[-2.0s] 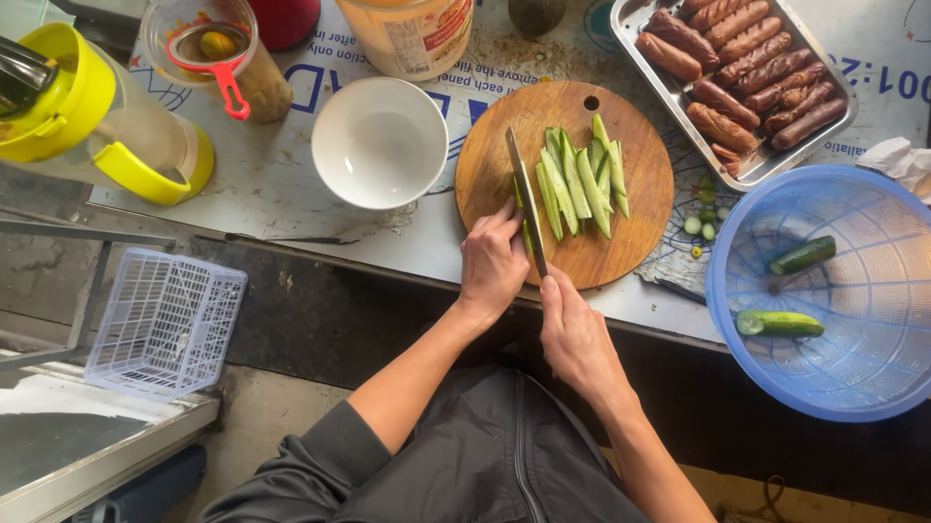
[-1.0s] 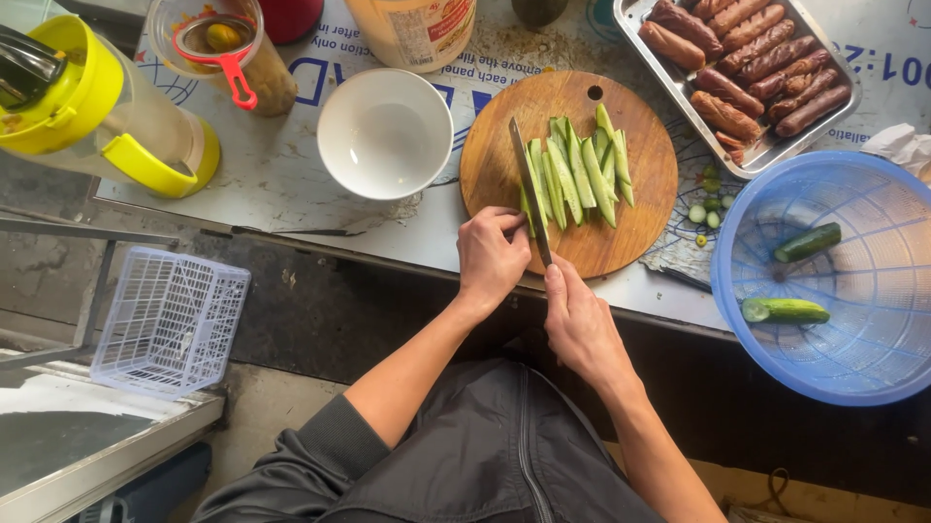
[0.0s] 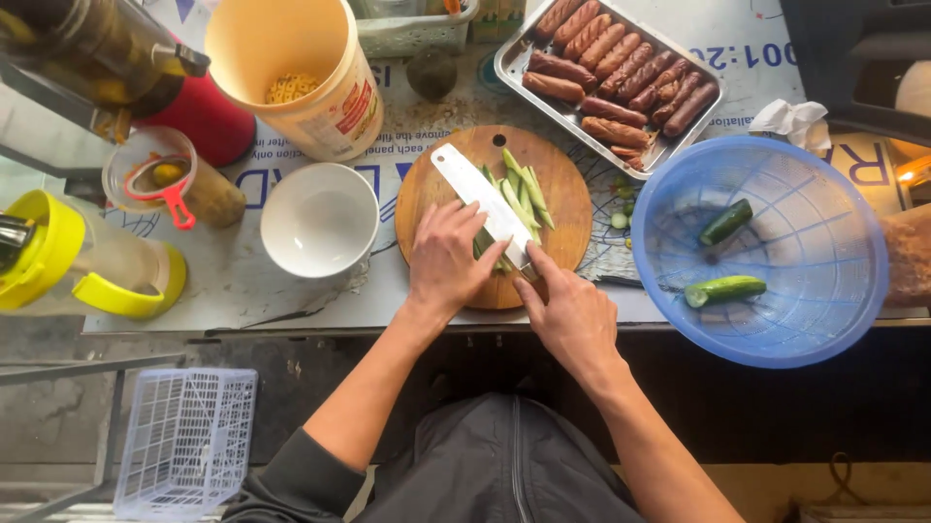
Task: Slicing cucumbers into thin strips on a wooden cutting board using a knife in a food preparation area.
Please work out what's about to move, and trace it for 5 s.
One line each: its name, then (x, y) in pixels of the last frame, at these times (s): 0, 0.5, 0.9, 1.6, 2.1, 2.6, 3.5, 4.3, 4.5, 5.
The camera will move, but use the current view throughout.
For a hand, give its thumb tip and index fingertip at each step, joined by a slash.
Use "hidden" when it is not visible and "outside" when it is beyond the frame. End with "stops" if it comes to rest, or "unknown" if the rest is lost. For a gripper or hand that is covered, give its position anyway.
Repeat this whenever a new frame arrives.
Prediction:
knife with wooden handle: (492, 211) (529, 232) (550, 278) (522, 289) (710, 273) outside outside outside outside outside
bunch of cucumber strips: (516, 203) (493, 197) (504, 196) (483, 196) (782, 79) outside outside outside outside outside
left hand: (509, 246)/(487, 212) (515, 206)/(467, 176) (533, 208)/(500, 168) (499, 221)/(478, 175) (767, 143)/(824, 30) outside outside outside outside outside
right hand: (516, 283)/(526, 249) (562, 297)/(559, 283) (582, 301)/(559, 292) (548, 308)/(521, 297) (730, 310)/(696, 311) outside outside outside outside outside

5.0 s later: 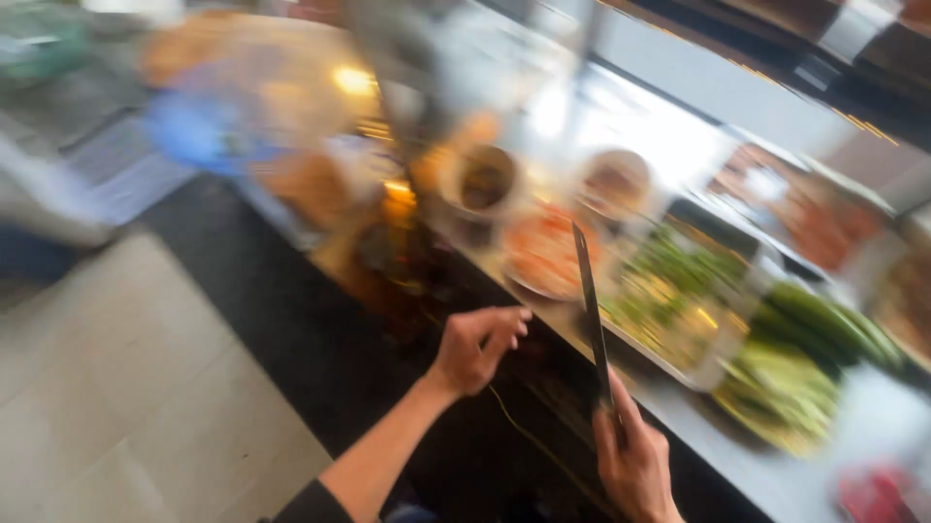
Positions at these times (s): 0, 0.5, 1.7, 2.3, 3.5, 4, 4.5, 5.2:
knife with wooden handle: (595, 327) (194, 202) outside (183, 22) outside (145, 4) (152, 6) (166, 17)
light green cucumber piece: (229, 146) (229, 146) (162, 13) (188, 49) outside stops
left hand: (510, 326)/(522, 331) (150, 212)/(163, 202) (159, 25)/(169, 7) (176, 57)/(198, 53) outside stops
right hand: (601, 418)/(610, 371) (197, 280)/(214, 241) (115, 29)/(142, 32) (151, 44)/(178, 51) (112, 7)/(137, 10) (116, 26)/(140, 30) (123, 29)/(145, 35) (143, 35)/(161, 46)

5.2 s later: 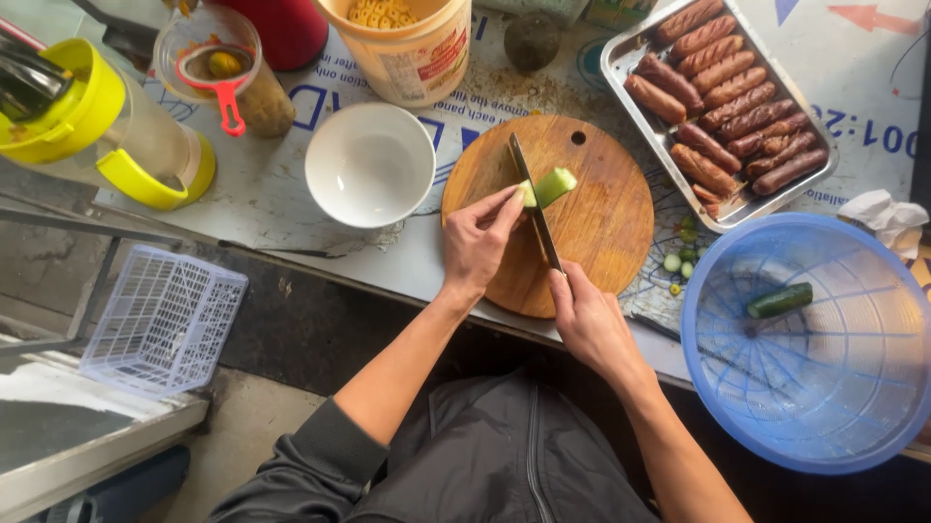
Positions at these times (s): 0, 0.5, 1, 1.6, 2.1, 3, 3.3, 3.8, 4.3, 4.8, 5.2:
knife with wooden handle: (538, 215) (664, 211) outside (538, 200) (522, 198) (511, 221) (549, 221) (534, 233) (529, 237) (533, 229) (532, 249)
light green cucumber piece: (528, 195) (579, 194) (561, 195) stops
dark green cucumber piece: (780, 301) (780, 301) (798, 302) (513, 211) (516, 208) (512, 208) (490, 205) (517, 226) stops
left hand: (522, 192)/(516, 182) (594, 155)/(582, 123) (780, 309)/(786, 297) (517, 229)/(505, 197) (514, 221)/(510, 202) (499, 218)/(496, 199) (495, 198)/(484, 185) (514, 233)/(510, 211) (514, 235)/(524, 225) (509, 241)/(519, 221) (509, 243)/(521, 224)
right hand: (556, 276)/(546, 266) (664, 297)/(645, 273) outside/(886, 423) (563, 274)/(554, 252) (545, 276)/(538, 247) (537, 279)/(530, 268) (569, 291)/(557, 278) (554, 304)/(548, 276) (552, 305)/(546, 280) (555, 293)/(545, 271) (561, 318)/(550, 299)

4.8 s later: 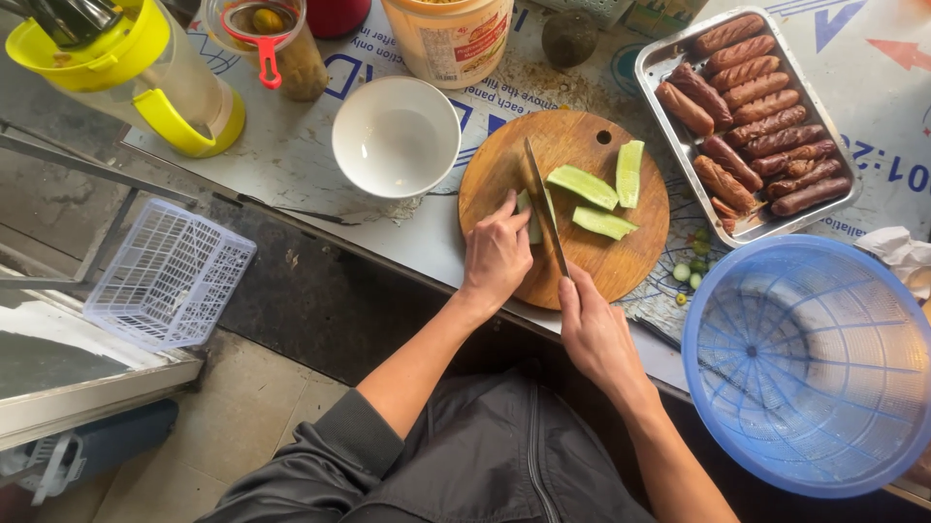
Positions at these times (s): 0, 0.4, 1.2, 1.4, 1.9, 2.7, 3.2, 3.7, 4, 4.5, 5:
knife with wooden handle: (548, 215) (545, 234) (536, 206) (536, 212) (536, 209) (541, 216) (535, 230) (565, 213) (521, 250) (571, 208) (557, 216)
light green cucumber piece: (582, 186) (582, 186) (582, 186) (582, 186) (582, 186) (582, 186) (582, 186) (582, 186) (600, 188) (533, 219) (540, 215)
left hand: (522, 228)/(534, 209) (521, 230)/(535, 213) (521, 233)/(531, 211) (525, 234)/(533, 212) (521, 234)/(531, 212) (522, 237)/(530, 215) (524, 235)/(532, 215) (552, 200)/(562, 175) (573, 183)/(595, 178) (511, 237)/(550, 220) (539, 229)/(544, 209)
right hand: (563, 279)/(554, 259) (566, 304)/(556, 286) (555, 271)/(545, 256) (555, 282)/(547, 262) (553, 271)/(545, 255) (557, 278)/(547, 260) (553, 293)/(542, 278) (576, 278)/(566, 256) (549, 301)/(535, 285) (582, 273)/(571, 258) (573, 282)/(565, 262)

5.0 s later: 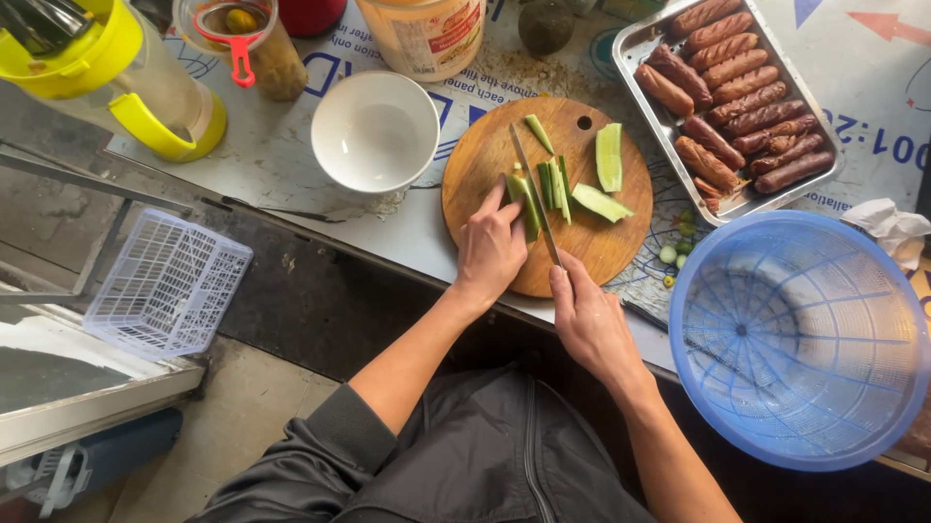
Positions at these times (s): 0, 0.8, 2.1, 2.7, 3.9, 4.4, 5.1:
left hand: (523, 219)/(527, 198) (516, 228)/(526, 205) (518, 230)/(528, 204) (520, 232)/(527, 205) (517, 235)/(527, 210) stops

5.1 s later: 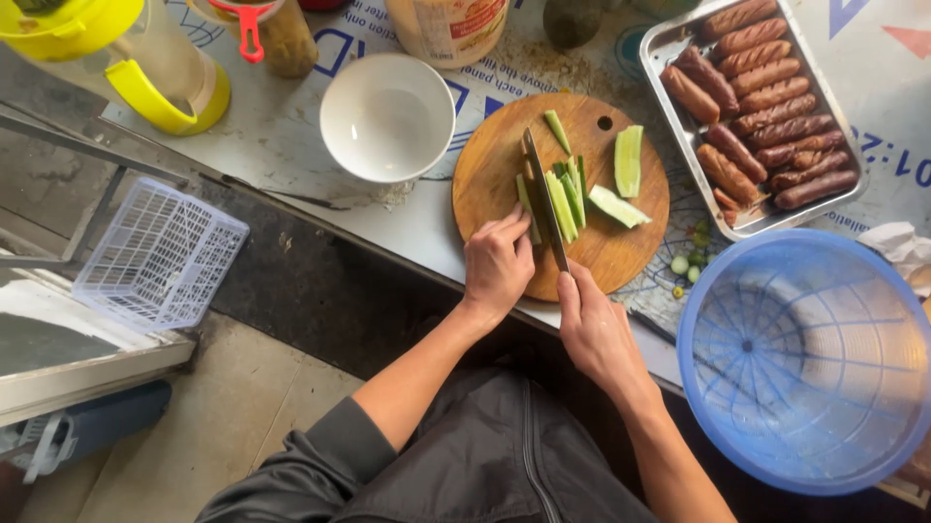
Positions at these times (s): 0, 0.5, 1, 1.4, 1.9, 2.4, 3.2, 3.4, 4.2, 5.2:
knife with wooden handle: (548, 208) (536, 207) (545, 203) (523, 208) (567, 241) (543, 206) (530, 204) (538, 198) (527, 202) (522, 188)
short cucumber half: (618, 206) (618, 206) (618, 206) (635, 214) (601, 174) (527, 201) (518, 199) stops
left hand: (521, 231)/(535, 208) (527, 229)/(537, 207) (523, 229)/(537, 205) (609, 200)/(630, 196) (579, 185)/(592, 183) (526, 223)/(527, 207) (522, 228)/(529, 215) stops
right hand: (560, 272)/(550, 254) (554, 277)/(545, 262) (557, 261)/(548, 244) (549, 284)/(538, 265) (578, 281)/(561, 266) (560, 271)/(552, 251) (545, 269)/(537, 248) (553, 264)/(547, 245) (545, 267)/(537, 248) (539, 255)/(531, 240)

